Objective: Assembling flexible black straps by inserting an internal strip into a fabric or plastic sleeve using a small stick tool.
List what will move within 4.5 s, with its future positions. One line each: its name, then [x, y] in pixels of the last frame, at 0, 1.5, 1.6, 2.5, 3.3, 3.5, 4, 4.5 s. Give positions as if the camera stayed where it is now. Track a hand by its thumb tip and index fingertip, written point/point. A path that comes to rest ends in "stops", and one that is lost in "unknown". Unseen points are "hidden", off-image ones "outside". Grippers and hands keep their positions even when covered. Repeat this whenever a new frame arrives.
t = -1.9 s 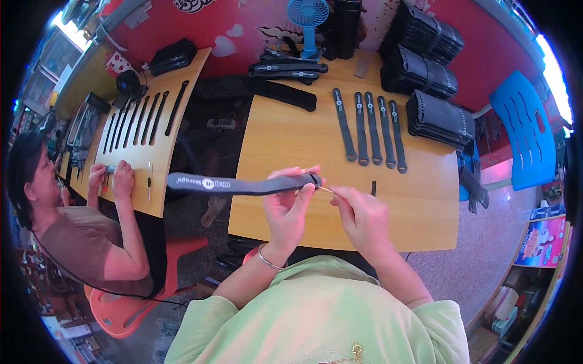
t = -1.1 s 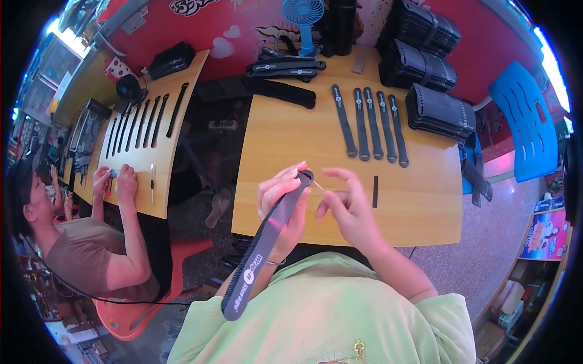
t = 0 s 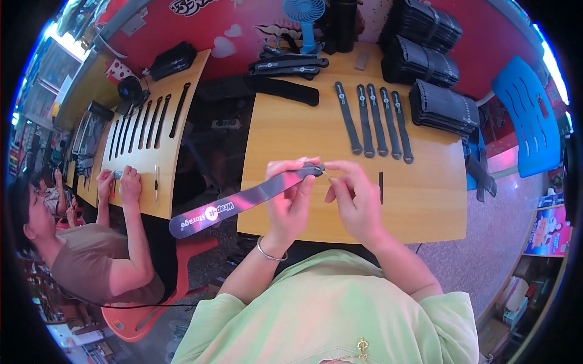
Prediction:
stack of gray logo straps: [250, 197] [261, 155] [262, 153] [274, 200] [297, 154] [287, 157] [342, 172] [279, 201]
thin wooden stick: [330, 179] hidden hidden [311, 188] [351, 175] [360, 172] hidden hidden
gray logo strap: hidden hidden hidden hidden [324, 173] [318, 169] [353, 184] [450, 92]
left hand: [314, 177]/[301, 162] [314, 176]/[312, 185] [315, 176]/[314, 187] [314, 190]/[312, 174] [306, 176]/[306, 160] [299, 172]/[310, 164] [337, 192]/[347, 194] [276, 221]/[284, 223]
right hand: [336, 178]/[334, 162] [330, 181]/[328, 176] [330, 182]/[328, 177] [333, 192]/[334, 187] [351, 179]/[356, 174] [360, 185]/[365, 165] [361, 173]/[356, 162] [476, 79]/[473, 73]

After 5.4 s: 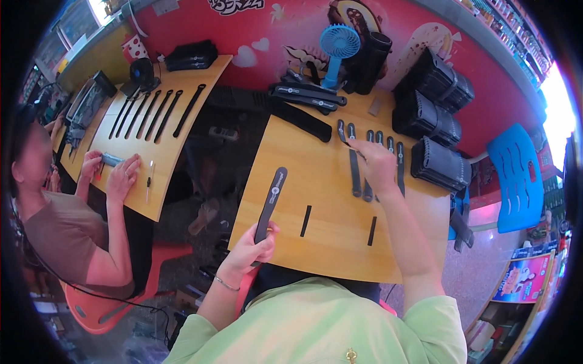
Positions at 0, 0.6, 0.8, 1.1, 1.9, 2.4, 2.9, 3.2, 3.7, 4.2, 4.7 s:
stack of gray logo straps: [268, 211] [260, 197] [262, 198] [287, 177] [271, 181] [270, 189] [269, 213] [266, 209] [280, 228] [275, 211] [282, 231]
thin wooden stick: [352, 148] [337, 174] [339, 178] [333, 210] [337, 218] [332, 220] [338, 216] [334, 212] [330, 207] stops
gray logo strap: [347, 142] [338, 152] stops
left hand: [275, 235]/[279, 229] [261, 209]/[275, 211] [261, 205]/[277, 208] [287, 185]/[307, 181] [318, 208]/[313, 189] [322, 209]/[313, 192] [323, 209]/[313, 194] [321, 204]/[312, 191] [325, 202]/[315, 193] [324, 193]/[313, 185] [319, 195]/[320, 206]
right hand: [362, 150]/[357, 140] [340, 186]/[341, 166] [338, 194]/[340, 171] [325, 218]/[330, 204] [340, 225]/[340, 204] [339, 225]/[339, 204] [340, 218]/[340, 203] [336, 214]/[336, 207] [334, 209]/[332, 210] [335, 207]/[337, 208] [333, 209]/[332, 209]

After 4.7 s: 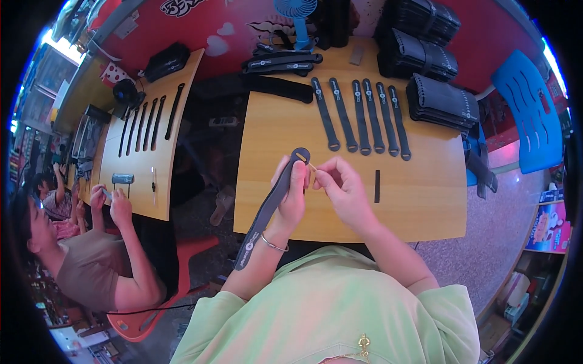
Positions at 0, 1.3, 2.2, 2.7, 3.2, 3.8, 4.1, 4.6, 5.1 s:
stack of gray logo straps: [271, 205] [283, 134] [333, 142] [298, 138] [324, 145] [290, 174] [289, 165] [313, 168] [354, 218]
thin wooden stick: [313, 167] [326, 171] [338, 173] [346, 174] [324, 190] [298, 212] [299, 204] [319, 184] [443, 183]
gray logo strap: hidden hidden [337, 174] hidden hidden hidden hidden [310, 190] [437, 185]
left hand: [301, 159]/[306, 170] [328, 172]/[323, 174] [329, 197]/[323, 202] [314, 171]/[325, 159] [321, 185]/[333, 180] [290, 191]/[317, 178] [285, 180]/[314, 174] [288, 188]/[312, 191] [332, 223]/[347, 231]
right hand: [321, 171]/[321, 172] [334, 173]/[332, 169] [359, 168]/[356, 160] [347, 191]/[348, 169] [328, 203]/[322, 181] [306, 207]/[305, 202] [301, 205]/[301, 202] [311, 193]/[310, 194] [463, 166]/[460, 166]

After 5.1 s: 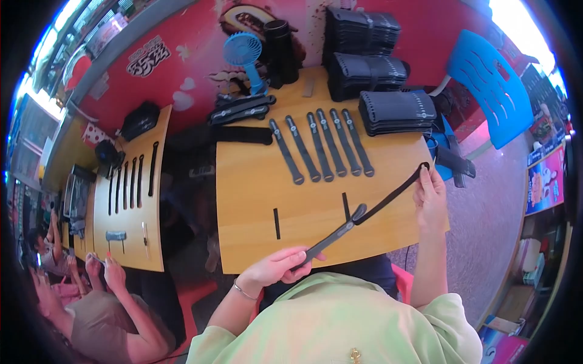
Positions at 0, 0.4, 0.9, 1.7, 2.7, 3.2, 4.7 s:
stack of gray logo straps: [326, 242] [336, 249] [291, 214] [279, 198] [247, 210] [240, 222] [260, 187]
thin wooden stick: [405, 190] [468, 169] [425, 193] [326, 233] [315, 223] [318, 226] [312, 219]
gray logo strap: [392, 196] [421, 199] [455, 155] [411, 184] stops
left hand: [306, 251]/[324, 255] [308, 261]/[324, 264] [279, 224]/[301, 224] [285, 205]/[296, 197] [293, 216]/[282, 202] [296, 218]/[287, 205] [297, 213]/[294, 212]
right hand: [425, 167]/[422, 168] [462, 170]/[458, 168] [462, 176]/[462, 170] [323, 242]/[321, 222] [326, 224]/[316, 208] [325, 226]/[310, 211] [314, 223]/[304, 207]

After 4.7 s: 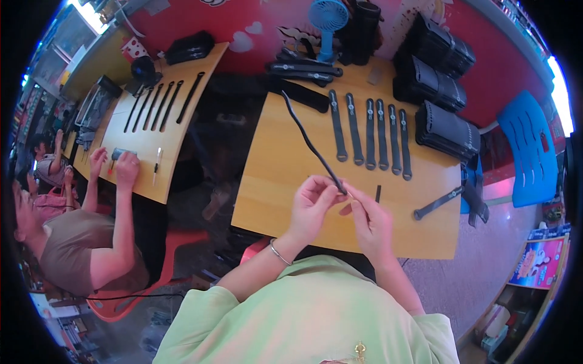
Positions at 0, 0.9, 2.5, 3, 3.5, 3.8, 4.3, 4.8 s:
stack of gray logo straps: [312, 147] [284, 157] [258, 198] [267, 206] [294, 158] [302, 140] [273, 195] [281, 186]
thin wooden stick: [352, 197] [344, 198] [337, 204] [339, 206] [335, 194] [335, 200] [338, 199] [340, 197]
left hand: [339, 186]/[335, 185] [330, 189]/[324, 171] [327, 204]/[329, 196] [330, 203]/[334, 197] [329, 190]/[336, 188] [320, 190]/[337, 184] [333, 193]/[340, 176] [331, 182]/[330, 167]
right hand: [352, 201]/[349, 182] [351, 203]/[343, 184] [349, 209]/[349, 204] [346, 209]/[348, 207] [345, 201]/[346, 195] [342, 207]/[335, 190] [353, 201]/[347, 183] [348, 201]/[352, 197]

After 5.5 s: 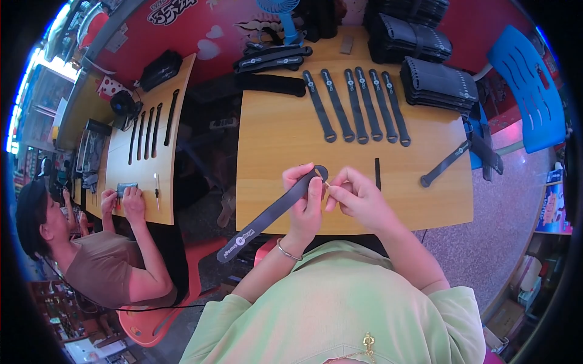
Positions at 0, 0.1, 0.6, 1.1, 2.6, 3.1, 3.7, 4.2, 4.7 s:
stack of gray logo straps: [276, 210] [275, 210] [274, 207] [272, 204] [299, 146] [296, 127] [333, 124] [330, 117] [323, 117]
left hand: [318, 177]/[311, 164] [317, 176]/[310, 164] [318, 175]/[310, 162] [320, 172]/[318, 161] [341, 170]/[338, 167] [340, 168]/[336, 168] [351, 184]/[343, 187] [371, 175]/[362, 178] [367, 175]/[365, 178]
right hand: [334, 185]/[337, 187] [333, 183]/[335, 185] [335, 178]/[335, 162] [341, 180]/[328, 165] [351, 173]/[343, 161] [351, 169]/[343, 160] [368, 176]/[361, 173] [385, 169]/[379, 164] [412, 175]/[407, 168]

